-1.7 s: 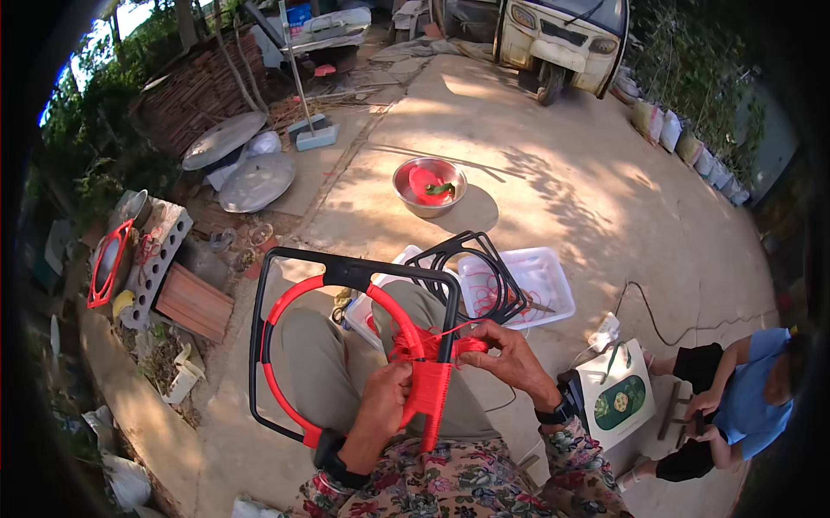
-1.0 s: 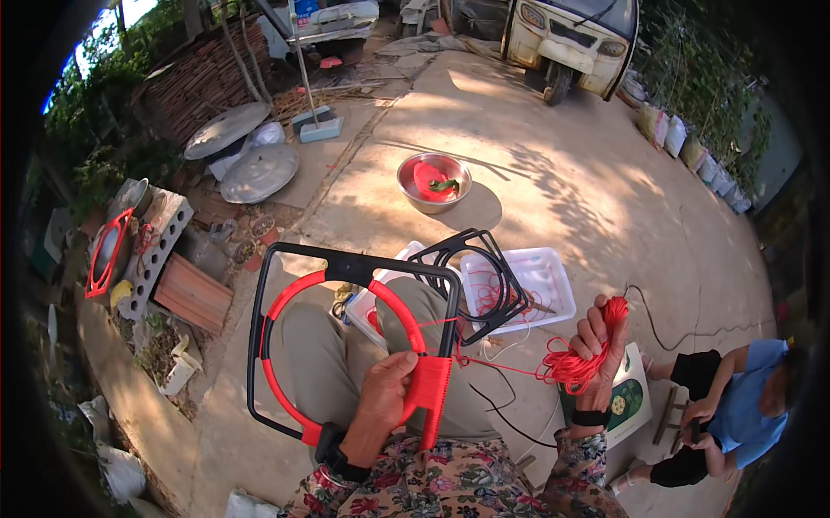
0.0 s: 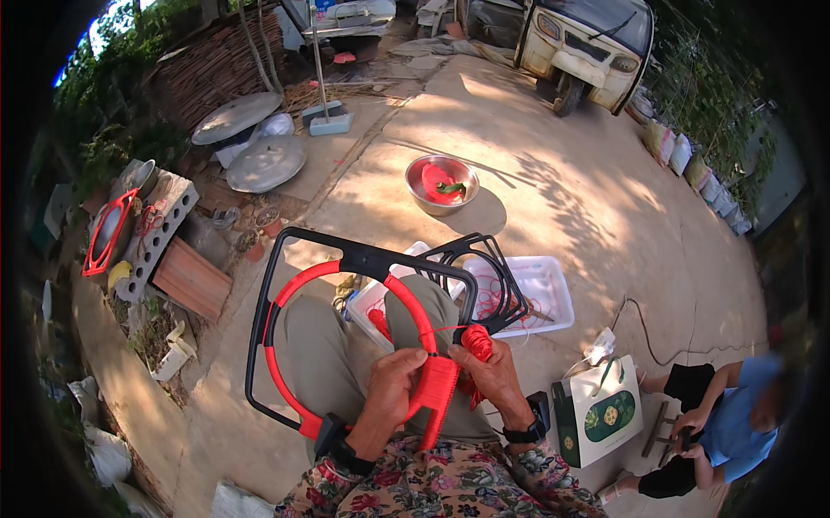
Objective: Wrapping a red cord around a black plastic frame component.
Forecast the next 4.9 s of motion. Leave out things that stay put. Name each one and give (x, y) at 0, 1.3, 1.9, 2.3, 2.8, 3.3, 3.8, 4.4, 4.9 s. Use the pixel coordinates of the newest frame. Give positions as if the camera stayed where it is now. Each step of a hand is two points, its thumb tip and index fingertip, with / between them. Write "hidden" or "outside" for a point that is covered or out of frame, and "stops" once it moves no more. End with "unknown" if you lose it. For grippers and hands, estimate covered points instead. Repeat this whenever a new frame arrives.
bundle of red cord: (476, 350) (472, 353) (468, 350) (466, 350) (467, 350) (469, 348) (471, 348) (483, 349) (490, 337)
right hand: (454, 347)/(461, 357) (451, 353)/(461, 362) (447, 350)/(457, 359) (446, 350)/(455, 357) (447, 349)/(456, 357) (449, 348)/(461, 360) (452, 348)/(462, 355) (466, 341)/(474, 352) (474, 327)/(475, 330)

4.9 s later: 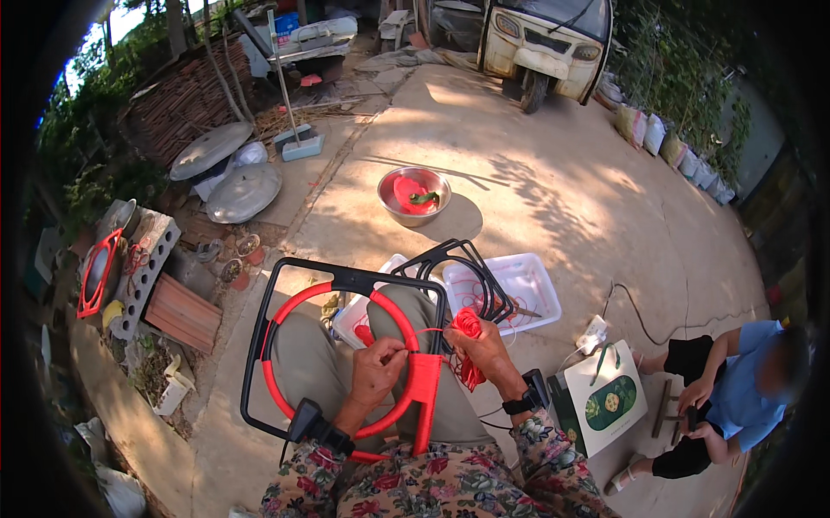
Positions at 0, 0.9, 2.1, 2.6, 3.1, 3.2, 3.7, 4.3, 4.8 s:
black plastic frame with red-wrapped ring: (341, 355) (340, 357) (358, 344) (365, 345) (377, 341) (380, 342) (376, 345) (360, 348) (356, 351)
bundle of red cord: (468, 339) (474, 359) (479, 380) (513, 385) (525, 390) (528, 389) (581, 410) (488, 386) (509, 392)
left hand: (404, 353)/(402, 350) (406, 359)/(408, 357) (423, 351)/(434, 352) (436, 359)/(449, 361) (448, 358)/(466, 360) (449, 359)/(467, 361) (437, 360)/(460, 362) (415, 359)/(439, 358) (430, 381)/(440, 364)
right hand: (451, 332)/(453, 335) (458, 354)/(461, 360) (462, 379)/(461, 376) (493, 379)/(499, 385) (508, 385)/(513, 391) (511, 386)/(516, 392) (566, 404)/(569, 410) (467, 378)/(470, 391) (492, 385)/(503, 399)

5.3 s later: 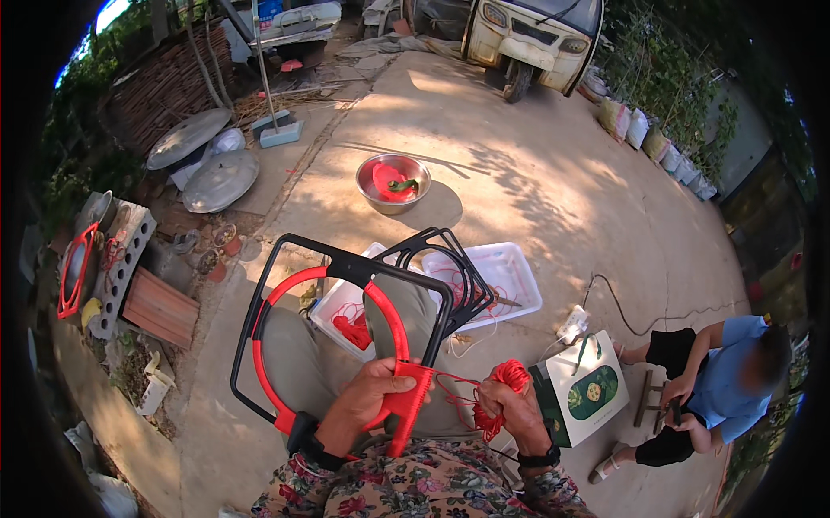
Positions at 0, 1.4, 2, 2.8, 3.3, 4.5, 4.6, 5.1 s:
black plastic frame with red-wrapped ring: (337, 344) (316, 347) (311, 352) (324, 349) (327, 348) (337, 347) (336, 345) (338, 338)
bundle of red cord: (501, 390) (499, 371) (393, 334) (386, 302) (363, 339) (366, 316) (380, 340) (506, 309)
left hand: (414, 379)/(425, 370) (394, 369)/(402, 365) (380, 365)/(395, 354) (389, 362)/(380, 344) (393, 362)/(389, 350) (404, 362)/(393, 349) (405, 361)/(388, 351) (403, 371)/(394, 359)
right hand: (484, 385)/(497, 393) (498, 372)/(491, 353) (406, 360)/(404, 317) (368, 358)/(357, 344) (405, 418)/(396, 414) (378, 355)/(366, 348) (385, 337)/(377, 327) (521, 311)/(518, 309)

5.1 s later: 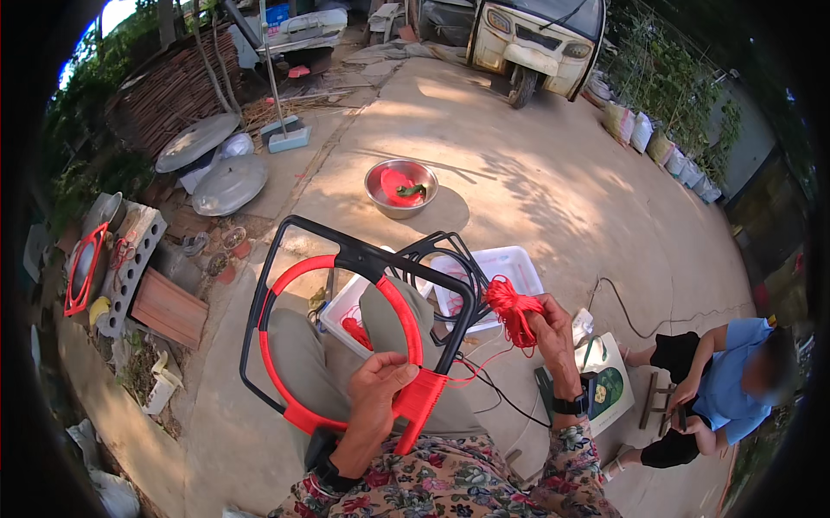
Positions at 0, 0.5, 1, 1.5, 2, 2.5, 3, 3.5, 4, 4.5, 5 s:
bundle of red cord: (512, 308) (395, 352) (397, 350) (390, 341) (409, 350) (513, 380) (478, 385) (473, 382) (477, 383) stops
left hand: (412, 367)/(403, 356) (415, 370)/(413, 355) (419, 365)/(412, 351) (413, 363)/(403, 344) (405, 356)/(393, 340) (400, 360)/(400, 348) (397, 359)/(399, 352) (390, 358)/(397, 353) (392, 356)/(400, 353) (393, 359)/(400, 354) (401, 358)/(405, 357)
right hand: (527, 310)/(523, 308) (439, 360)/(433, 345) (465, 364)/(463, 337) (388, 348)/(383, 335) (406, 339)/(413, 324) (497, 384)/(499, 380) (462, 377)/(456, 372) (454, 373)/(457, 384) (459, 372)/(462, 383) (460, 382)/(462, 388) (463, 382)/(464, 386)

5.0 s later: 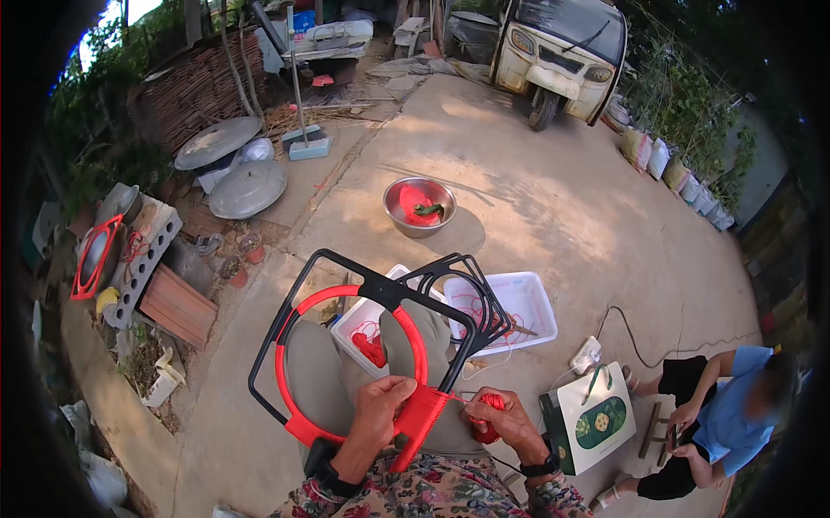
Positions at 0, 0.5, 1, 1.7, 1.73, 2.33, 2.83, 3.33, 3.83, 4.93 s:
bundle of red cord: (488, 414) (472, 406) (463, 403) (485, 402) (482, 402) (470, 416) (467, 422) (481, 426) (468, 422) (465, 423)
left hand: (411, 382)/(414, 381) (405, 382)/(407, 385) (403, 386)/(409, 386) (410, 398)/(422, 401) (410, 400)/(422, 403) (417, 415)/(425, 411) (427, 420)/(427, 410) (433, 408)/(434, 401) (421, 395)/(427, 395) (418, 394)/(419, 395)
right hand: (470, 408)/(470, 413) (449, 395)/(449, 385) (438, 396)/(441, 396) (470, 386)/(461, 381) (468, 385)/(459, 382) (442, 418)/(438, 420) (448, 417)/(446, 412) (474, 416)/(468, 407) (452, 406)/(450, 402) (447, 405)/(446, 401)

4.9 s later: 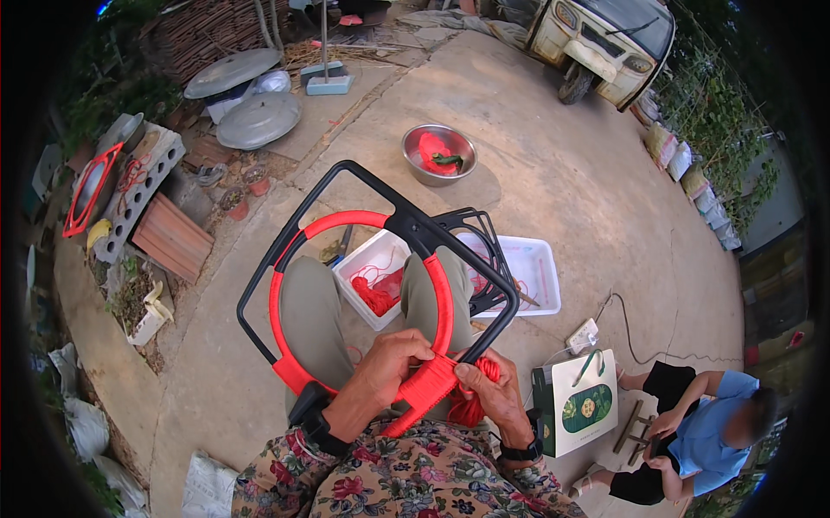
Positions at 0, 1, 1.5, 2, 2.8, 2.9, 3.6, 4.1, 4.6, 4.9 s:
black plastic frame with red-wrapped ring: (370, 298) (360, 303) (363, 305) (376, 301) (407, 309) (409, 309) (417, 301) (410, 294) (341, 316) (339, 305)
bundle of red cord: (475, 390) (470, 386) (468, 390) (475, 406) (492, 440) (493, 438) (496, 434) (496, 426) (457, 383) (452, 382)
left hand: (427, 350)/(428, 352) (418, 345)/(421, 344) (420, 347)/(426, 348) (430, 352)/(440, 353) (447, 380)/(456, 377) (450, 391)/(460, 384) (449, 409)/(454, 397) (445, 415)/(445, 399) (402, 354)/(407, 347) (396, 344)/(403, 344)
right hand: (458, 367)/(456, 362) (453, 360)/(450, 357) (452, 365)/(448, 356) (459, 387)/(453, 378) (487, 424)/(490, 437) (492, 421)/(493, 435) (517, 409)/(506, 416) (457, 428)/(465, 413) (431, 355)/(439, 366) (432, 353)/(444, 368)

